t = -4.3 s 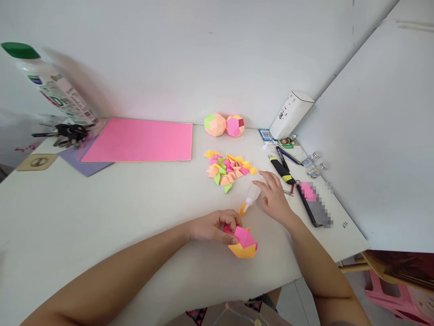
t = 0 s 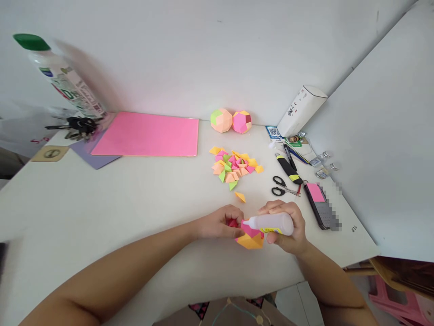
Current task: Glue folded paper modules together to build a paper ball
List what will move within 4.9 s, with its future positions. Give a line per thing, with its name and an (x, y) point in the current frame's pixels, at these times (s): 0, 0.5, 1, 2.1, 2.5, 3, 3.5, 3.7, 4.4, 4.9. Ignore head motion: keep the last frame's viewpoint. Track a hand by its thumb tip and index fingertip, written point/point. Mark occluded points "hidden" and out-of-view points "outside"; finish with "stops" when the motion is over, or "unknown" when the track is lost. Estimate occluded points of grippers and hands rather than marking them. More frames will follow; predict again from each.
unfinished pink and orange paper ball: hidden hidden hidden (249, 234) (249, 233) (249, 233) (247, 235) (247, 234) (243, 200) (225, 190)
small white glue bottle with yellow label: (273, 224) (273, 221) (274, 221) (274, 218) (276, 214) (273, 190) (266, 194) (274, 197) stops
right hand: (269, 242)/(273, 214) (269, 239)/(273, 213) (270, 238)/(274, 212) (271, 234)/(275, 210) (274, 225)/(277, 205) (276, 189)/(280, 188) (264, 198)/(268, 203) (259, 199)/(263, 205) (250, 213)/(248, 213) (251, 201)/(248, 197)

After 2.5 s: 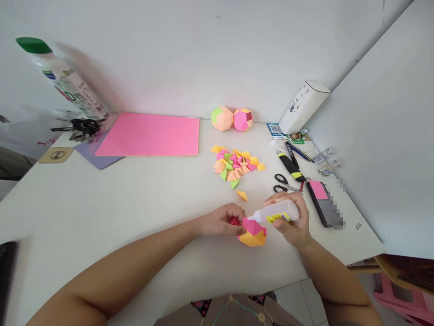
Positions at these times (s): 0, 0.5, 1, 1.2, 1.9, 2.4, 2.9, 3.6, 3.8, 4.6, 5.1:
unfinished pink and orange paper ball: (251, 232) (251, 231) (249, 233) (249, 233) (244, 198) (226, 189) (228, 192) (226, 190) (226, 191) (231, 194) (231, 195)
small white glue bottle with yellow label: (277, 212) (275, 188) (267, 192) (272, 193) stops
left hand: (246, 233)/(237, 231) (245, 232)/(236, 230) (242, 234)/(236, 231) (242, 234)/(236, 231) (234, 201)/(246, 189) (216, 175)/(234, 179) (215, 176)/(236, 180) (214, 175)/(233, 177) (214, 175)/(233, 178) (224, 181)/(237, 185) (225, 181)/(238, 187)
right hand: (275, 224)/(279, 203) (277, 187)/(282, 186) (266, 197)/(270, 201) (260, 198)/(265, 203) (252, 212)/(250, 212) (253, 199)/(250, 196) (244, 205)/(239, 198) (244, 204)/(238, 200) (249, 200)/(246, 196) (252, 193)/(247, 192) (253, 198)/(248, 197)

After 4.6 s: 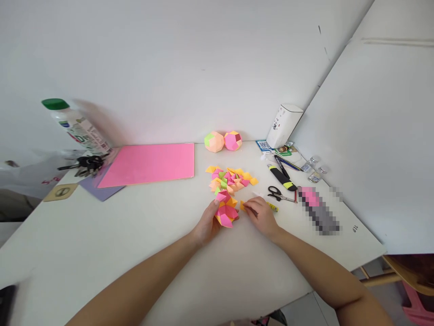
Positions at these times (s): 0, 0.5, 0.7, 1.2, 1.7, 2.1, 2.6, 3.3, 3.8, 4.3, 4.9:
unfinished pink and orange paper ball: (227, 209) (226, 210) (227, 213) (228, 217) (229, 217) (228, 216) (229, 217) (230, 217) (231, 218) (232, 218) (232, 221)
orange folded paper module: (243, 206) (241, 210) (243, 210) (244, 223) (244, 221) (243, 221) (242, 221) (239, 224) stops
left hand: (218, 198)/(232, 200) (219, 198)/(233, 202) (221, 200)/(232, 203) (226, 204)/(231, 201) (228, 206)/(233, 199) (228, 205)/(234, 200) (229, 205)/(234, 200) (230, 206)/(233, 200) (232, 207)/(234, 200) (234, 210)/(236, 201) (237, 223)/(236, 198)
right hand: (246, 206)/(242, 206) (247, 210)/(242, 210) (248, 211)/(246, 208) (247, 222)/(246, 219) (246, 220)/(245, 217) (245, 219)/(243, 216) (246, 221)/(243, 219) (243, 222)/(239, 220) (242, 224)/(239, 223) stops

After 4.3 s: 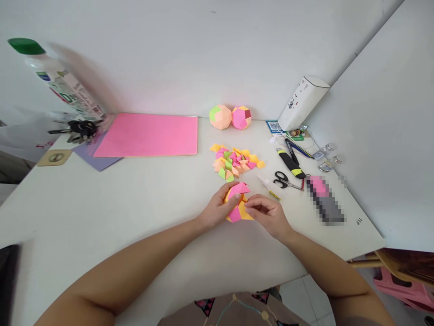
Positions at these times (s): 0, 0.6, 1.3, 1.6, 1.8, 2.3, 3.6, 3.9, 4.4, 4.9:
unfinished pink and orange paper ball: (237, 202) (237, 205) (239, 206) (241, 199) (246, 200) (247, 200) (241, 200) (241, 199) (239, 201) (237, 198)
orange folded paper module: (245, 211) (246, 211) (246, 211) (250, 205) (251, 204) (248, 210) (249, 214) (243, 209) (240, 213) (238, 208)
left hand: (240, 193)/(241, 184) (242, 207)/(242, 182) (244, 212)/(244, 185) (246, 217)/(240, 179) (245, 216)/(243, 187) (235, 208)/(247, 192) (246, 211)/(248, 207) (242, 207)/(249, 201) (238, 210)/(244, 203) (239, 206)/(248, 199)
right hand: (247, 209)/(246, 209) (247, 208)/(247, 208) (248, 209)/(247, 207) (251, 203)/(250, 200) (251, 200)/(250, 197) (248, 205)/(247, 202) (251, 203)/(249, 204) (272, 189)/(264, 189) (272, 192)/(271, 180) (272, 195)/(279, 181)

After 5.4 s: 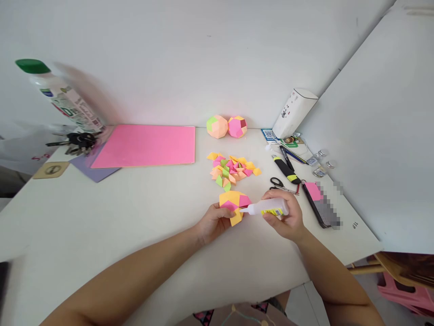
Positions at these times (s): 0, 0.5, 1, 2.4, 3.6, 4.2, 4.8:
small white glue bottle with yellow label: (270, 208) (271, 212) (276, 211) (280, 212) (287, 214) (286, 215) (269, 214)
right hand: (265, 214)/(270, 197) (264, 220)/(269, 202) (264, 223)/(269, 202) (265, 227)/(269, 205) (267, 230)/(269, 210) (264, 233)/(268, 212) (262, 234)/(267, 216)

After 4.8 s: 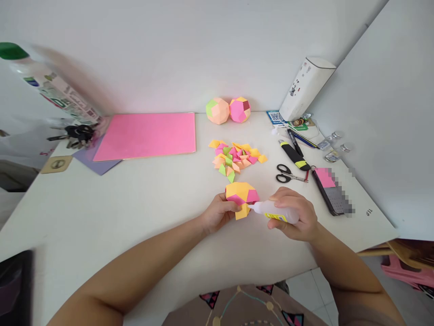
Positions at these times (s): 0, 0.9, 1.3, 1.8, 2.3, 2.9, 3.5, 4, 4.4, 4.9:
small white glue bottle with yellow label: (277, 211) (272, 212) (277, 200) (279, 179) (270, 184) stops
orange folded paper module: (242, 211) (241, 210) (241, 209) (240, 210) (239, 210) (240, 209) (240, 206) (235, 198) stops
peach folded paper module: hidden hidden hidden hidden hidden (244, 163) (251, 176) (251, 196) (248, 198) (251, 201)
left hand: (242, 209)/(248, 200) (241, 209)/(250, 197) (240, 208)/(250, 199) (240, 207)/(251, 204) (239, 206)/(250, 206) (239, 205)/(251, 207) (239, 203)/(251, 200) (236, 196)/(245, 187) stops
right hand: (269, 226)/(274, 208) (271, 223)/(273, 203) (278, 200)/(280, 184) (272, 182)/(280, 187) (264, 179)/(264, 178) (240, 163)/(243, 166) (255, 175)/(257, 177) (255, 198)/(260, 202) (252, 201)/(255, 204) (265, 186)/(270, 173)

